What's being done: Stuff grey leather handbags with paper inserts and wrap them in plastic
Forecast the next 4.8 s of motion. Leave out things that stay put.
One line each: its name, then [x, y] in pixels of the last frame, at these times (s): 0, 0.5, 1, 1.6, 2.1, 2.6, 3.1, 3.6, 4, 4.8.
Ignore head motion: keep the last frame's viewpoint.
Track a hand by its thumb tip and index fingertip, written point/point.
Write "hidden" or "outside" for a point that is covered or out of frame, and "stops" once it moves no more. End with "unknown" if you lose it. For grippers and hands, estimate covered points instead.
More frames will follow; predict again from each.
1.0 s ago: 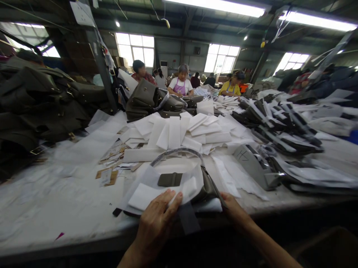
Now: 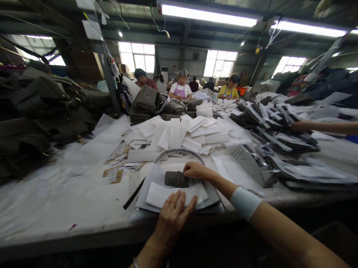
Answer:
white tissue paper strip: [193, 183] [198, 185] [197, 187] [199, 186] [199, 190] [199, 190] [199, 188] [198, 186] [207, 225] [204, 211]
left hand: [187, 209]/[197, 198] [186, 208]/[196, 197] [187, 209]/[197, 197] [186, 208]/[196, 197] [189, 210]/[197, 198] [189, 209]/[197, 197] [193, 209]/[198, 197] [194, 210]/[204, 199] [198, 212]/[207, 201] [203, 210]/[205, 202]
right hand: [187, 174]/[184, 174] [196, 174]/[193, 175] [195, 173]/[184, 173] [195, 173]/[195, 178] [206, 178]/[196, 185] [217, 236]/[205, 230] [208, 223]/[201, 223] [203, 225]/[200, 220] [208, 227]/[212, 241] [202, 207]/[207, 222]

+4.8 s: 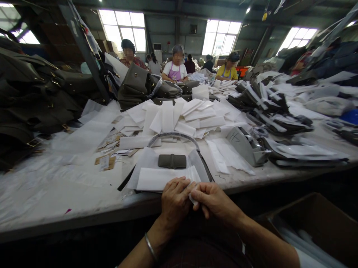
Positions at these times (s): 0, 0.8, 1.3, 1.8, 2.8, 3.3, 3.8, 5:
white tissue paper strip: [194, 192] [192, 179] [194, 179] [195, 179] [197, 173] [197, 173] [195, 175] [193, 173]
piece of clear tape: hidden hidden hidden hidden [261, 145] [271, 149] [262, 155] [193, 156]
left hand: [193, 192]/[195, 183] [187, 184]/[193, 184] [189, 180]/[189, 182] [193, 186]/[198, 183] [196, 188]/[200, 182] stops
right hand: [191, 189]/[196, 201] [200, 197]/[196, 186] [193, 175]/[193, 177] [194, 174]/[196, 177] [259, 142]/[262, 149] [275, 150]/[277, 154] [261, 162]/[265, 164] [191, 162]/[186, 147]

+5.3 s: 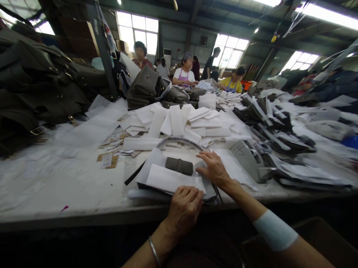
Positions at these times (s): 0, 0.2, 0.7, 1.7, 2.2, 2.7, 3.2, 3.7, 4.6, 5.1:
grey leather handbag with white foam padding: [177, 174] [176, 173] [175, 170] [180, 169] [181, 169] [182, 168] [181, 171] stops
white tissue paper strip: [199, 182] hidden hidden [200, 170] [200, 169] [204, 170] [203, 172] [200, 173] stops
left hand: [202, 200]/[205, 193] [200, 200]/[201, 198] [156, 189]/[161, 177] [157, 197]/[164, 186] [157, 195]/[164, 185] [156, 189]/[166, 179] [160, 194]/[169, 182] [153, 199]/[164, 191] stops
right hand: [197, 168]/[196, 157] [193, 184]/[188, 178] [194, 189]/[185, 179] [174, 193]/[167, 180] [175, 188]/[166, 180] [171, 192]/[167, 174] [169, 186]/[167, 183] [224, 162]/[220, 161] [228, 174]/[226, 175] [235, 169]/[234, 173]

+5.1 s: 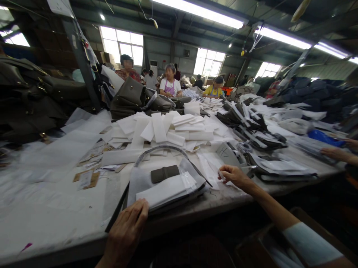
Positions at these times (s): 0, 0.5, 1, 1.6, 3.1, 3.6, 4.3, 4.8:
grey leather handbag with white foam padding: [166, 183] [165, 185] [159, 187] [158, 185] [154, 177] [153, 171] [162, 176] [162, 178]
white tissue paper strip: [187, 181] [185, 183] [182, 185] hidden [165, 167] [160, 161] [181, 169] [185, 178]
white tissue paper strip: [214, 172] [182, 176] [149, 180] [148, 175] [125, 214] [121, 218] [136, 255] [133, 259]
left hand: [139, 215]/[148, 204] [141, 217]/[149, 206] [137, 219]/[144, 204] [138, 219]/[149, 204] [112, 218]/[112, 202] [113, 215]/[109, 200] [133, 210]/[141, 193] [140, 207]/[149, 194]
right hand: [220, 173]/[219, 176] outside [147, 166]/[146, 168] [150, 152]/[149, 150] unknown

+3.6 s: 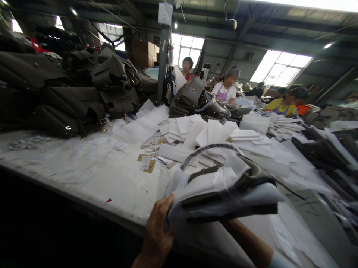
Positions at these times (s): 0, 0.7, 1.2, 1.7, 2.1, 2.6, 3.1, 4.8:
grey leather handbag with white foam padding: [218, 190] [223, 197] [222, 200] [217, 199] [215, 199] [219, 200] [224, 203] [225, 198]
white tissue paper strip: [230, 182] [253, 204] [258, 219] hidden hidden hidden [255, 218] hidden
white tissue paper strip: [179, 223] outside outside [197, 181] [194, 169] [196, 183] [203, 197] [198, 174]
left hand: [172, 215]/[173, 198] [186, 218]/[199, 206] [194, 220]/[206, 211] [195, 222]/[205, 212] [197, 223]/[206, 212] [196, 224]/[206, 213] [191, 220]/[202, 208] [211, 223]/[217, 211]

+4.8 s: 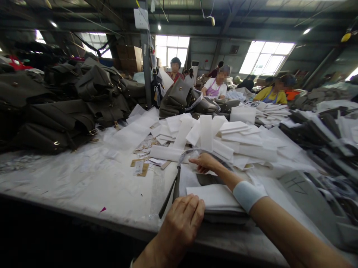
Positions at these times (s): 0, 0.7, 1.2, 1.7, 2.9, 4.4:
grey leather handbag with white foam padding: [211, 191] [212, 200] [213, 203] [214, 203] [213, 198] [210, 193]
white tissue paper strip: hidden hidden hidden hidden [244, 206] [240, 198]
white tissue paper strip: [189, 171] [187, 177] [188, 170] [187, 171] [190, 170] [188, 193]
left hand: [199, 216]/[205, 204] [193, 238]/[201, 220] [196, 242]/[203, 224] [195, 241]/[202, 224] [189, 228]/[199, 215] [185, 217]/[192, 205]
right hand: [189, 160]/[195, 167] [184, 173]/[191, 172] [193, 167]/[194, 163] [193, 164]/[197, 162] [211, 173]/[209, 178] [197, 209]/[192, 210]

